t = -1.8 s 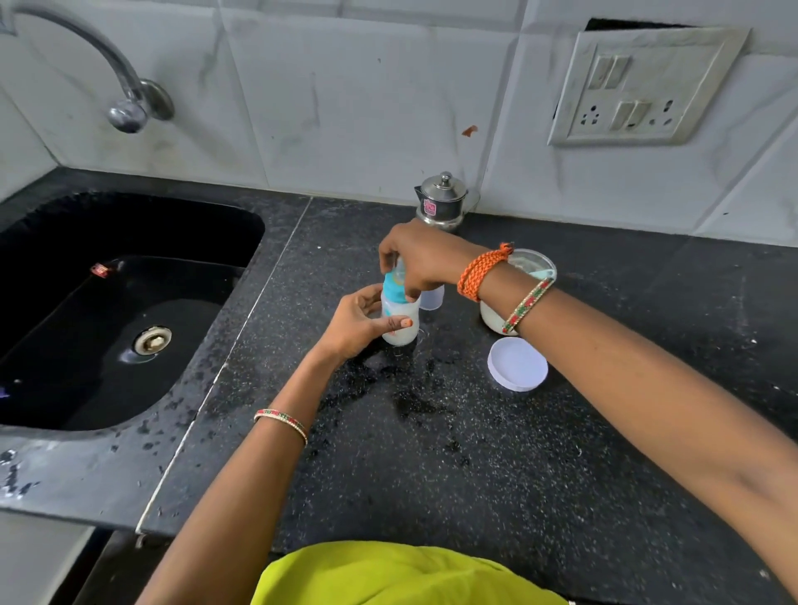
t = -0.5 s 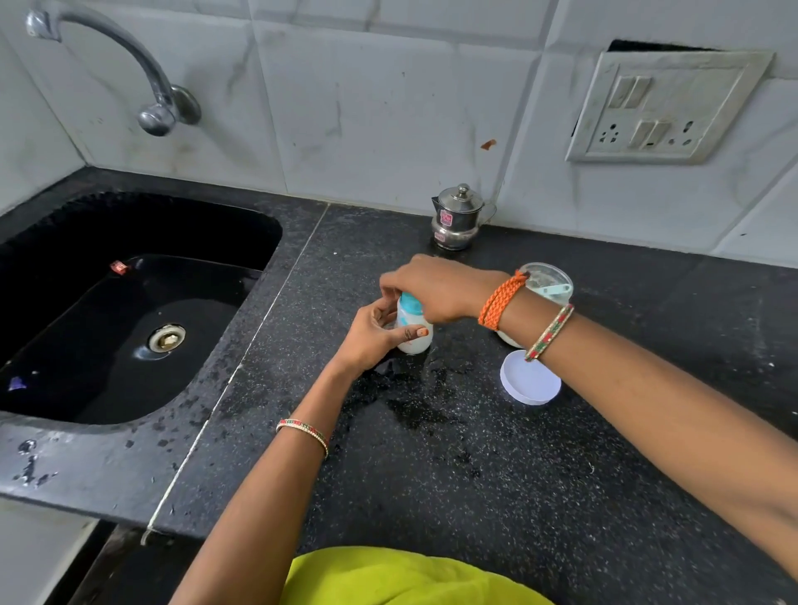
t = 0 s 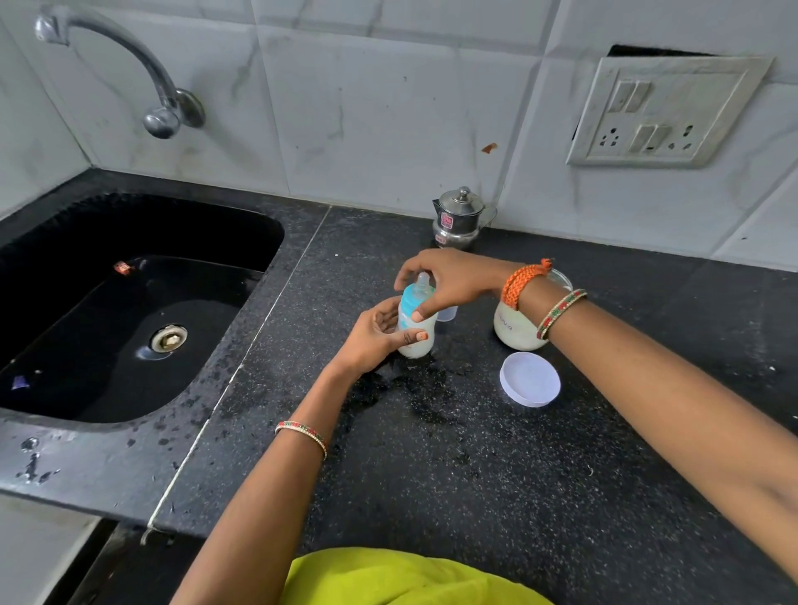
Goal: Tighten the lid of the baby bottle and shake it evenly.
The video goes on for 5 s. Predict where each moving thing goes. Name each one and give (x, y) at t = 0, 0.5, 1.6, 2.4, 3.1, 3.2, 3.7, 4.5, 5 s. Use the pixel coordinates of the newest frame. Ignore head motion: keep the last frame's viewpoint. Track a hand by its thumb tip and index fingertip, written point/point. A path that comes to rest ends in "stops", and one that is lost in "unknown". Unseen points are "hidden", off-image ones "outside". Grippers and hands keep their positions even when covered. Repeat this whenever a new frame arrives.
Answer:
baby bottle with printed pattern: (416, 331) (418, 330) (412, 338) (416, 343) (409, 343) (408, 343) (415, 338) (496, 196) (475, 204)
teal bottle ring with nipple: (418, 296) (419, 293) (420, 306) (418, 314) (419, 318) (418, 319) (415, 318) (553, 165) (512, 148)
clear plastic bottle cap: (446, 312) (446, 312) (446, 312) (438, 301) (421, 299) (420, 298) (422, 297) (604, 137) (546, 103)
left hand: (423, 338)/(420, 304) (421, 335)/(420, 305) (417, 344)/(419, 309) (423, 361)/(410, 325) (422, 354)/(413, 325) (419, 353)/(413, 322) (415, 354)/(413, 331) (390, 253)/(401, 232) (444, 205)/(458, 213)
right hand: (412, 316)/(399, 290) (408, 317)/(401, 290) (399, 316)/(409, 290) (438, 317)/(432, 284) (407, 314)/(411, 280) (404, 310)/(411, 277) (399, 321)/(415, 273) (503, 169)/(598, 120) (488, 170)/(549, 79)

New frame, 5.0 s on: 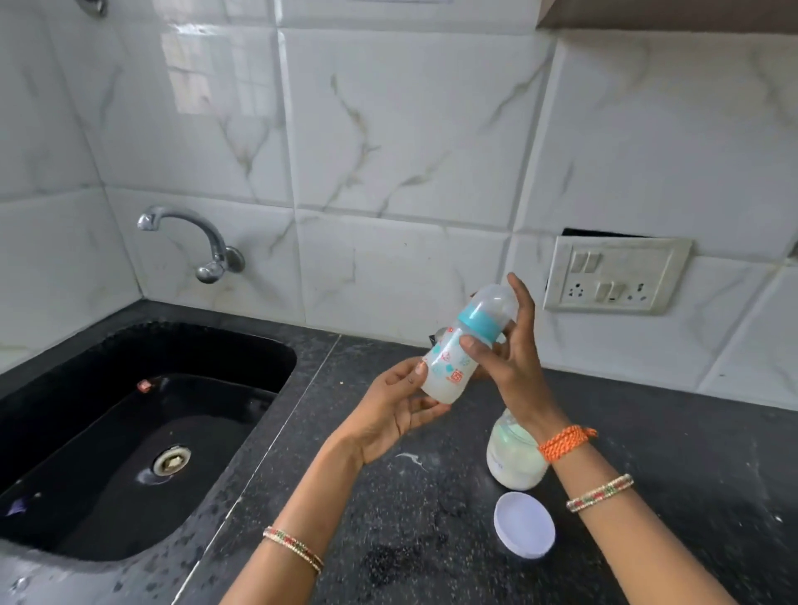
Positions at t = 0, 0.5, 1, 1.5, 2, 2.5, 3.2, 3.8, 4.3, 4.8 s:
baby bottle with printed pattern: (454, 363) (454, 344) (459, 336) (507, 329) (476, 398) (478, 365) (443, 367) (402, 383) (430, 386) (445, 385)
teal bottle ring with nipple: (480, 322) (473, 298) (498, 286) (555, 307) (492, 359) (518, 348) (464, 323) (417, 341) (441, 342) (461, 343)
clear plastic bottle cap: (495, 304) (481, 278) (516, 264) (575, 299) (502, 340) (533, 344) (476, 300) (425, 315) (447, 319) (469, 320)
left hand: (428, 364)/(443, 364) (443, 381)/(438, 353) (386, 360)/(392, 340) (406, 368)/(411, 346) (393, 372)/(407, 359) (386, 364)/(400, 354) (386, 362)/(398, 353) (382, 360)/(403, 361) (383, 372)/(398, 368) (423, 379)/(437, 379)
right hand: (461, 340)/(502, 277) (437, 329)/(497, 249) (472, 312)/(536, 248) (514, 321)/(575, 287) (472, 380)/(516, 323) (490, 356)/(518, 334) (453, 338)/(505, 278) (391, 375)/(417, 302) (422, 368)/(441, 303) (438, 366)/(474, 301)

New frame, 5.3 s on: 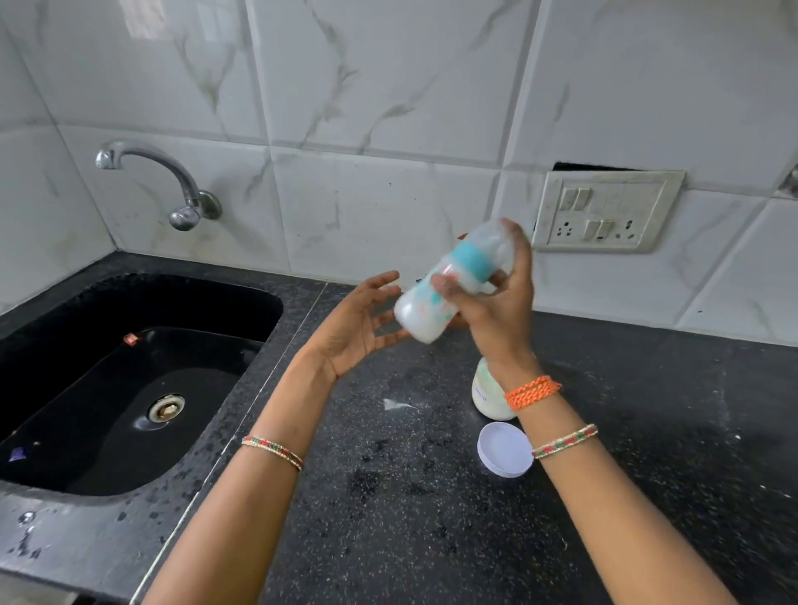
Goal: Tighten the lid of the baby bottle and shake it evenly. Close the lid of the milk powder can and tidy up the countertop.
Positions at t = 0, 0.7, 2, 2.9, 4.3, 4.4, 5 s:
baby bottle with printed pattern: (436, 302) (520, 187) (446, 313) (413, 374) stops
teal bottle ring with nipple: (473, 261) (584, 176) (466, 265) (415, 349) stops
clear plastic bottle cap: (493, 241) (614, 172) (478, 241) (417, 334) stops
round lavender jar lid: (505, 449) (505, 449) (505, 449) (505, 449) (495, 352) (491, 353) (489, 355)
left hand: (397, 289)/(405, 275) (413, 279)/(426, 259) (418, 289)/(435, 286) (393, 374)/(400, 370) (507, 400)/(475, 355) (506, 400)/(473, 358) (502, 403)/(474, 365)
right hand: (447, 267)/(515, 223) (525, 176)/(592, 146) (458, 262)/(499, 212) (425, 350)/(439, 322) (480, 376)/(489, 334) (478, 378)/(476, 335) (469, 372)/(479, 343)

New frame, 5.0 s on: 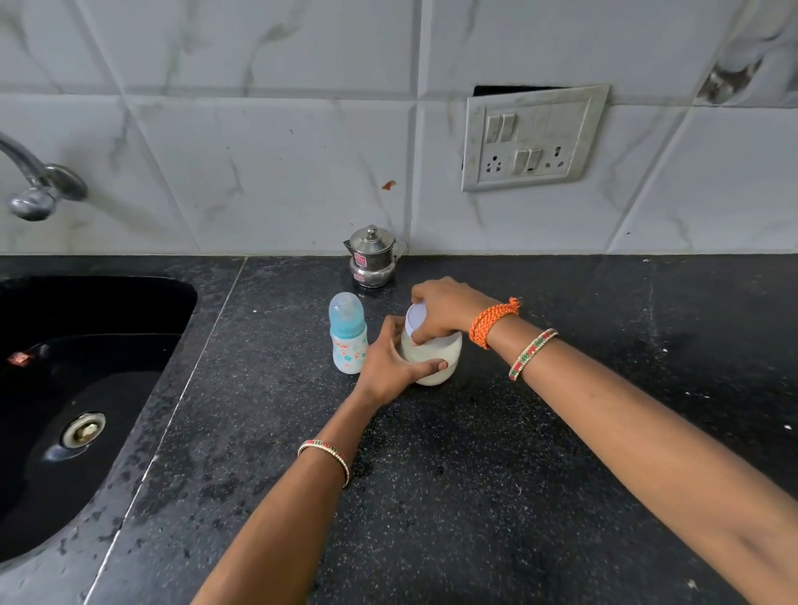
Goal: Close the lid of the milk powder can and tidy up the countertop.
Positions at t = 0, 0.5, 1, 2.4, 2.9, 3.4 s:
clear jar of milk powder: (431, 351) (429, 351) (429, 353) (451, 362) (437, 253) (429, 247)
round lavender jar lid: (424, 321) (423, 323) (426, 327) (448, 324) (433, 226) (430, 228)
left hand: (446, 364)/(414, 328) (447, 365)/(412, 326) (449, 365)/(411, 326) (458, 394)/(413, 323) (343, 223)/(360, 203) (324, 272)/(341, 254)
right hand: (409, 338)/(416, 304) (425, 343)/(407, 307) (431, 356)/(407, 306) (428, 346)/(437, 312) (438, 260)/(419, 235) (386, 296)/(368, 238)

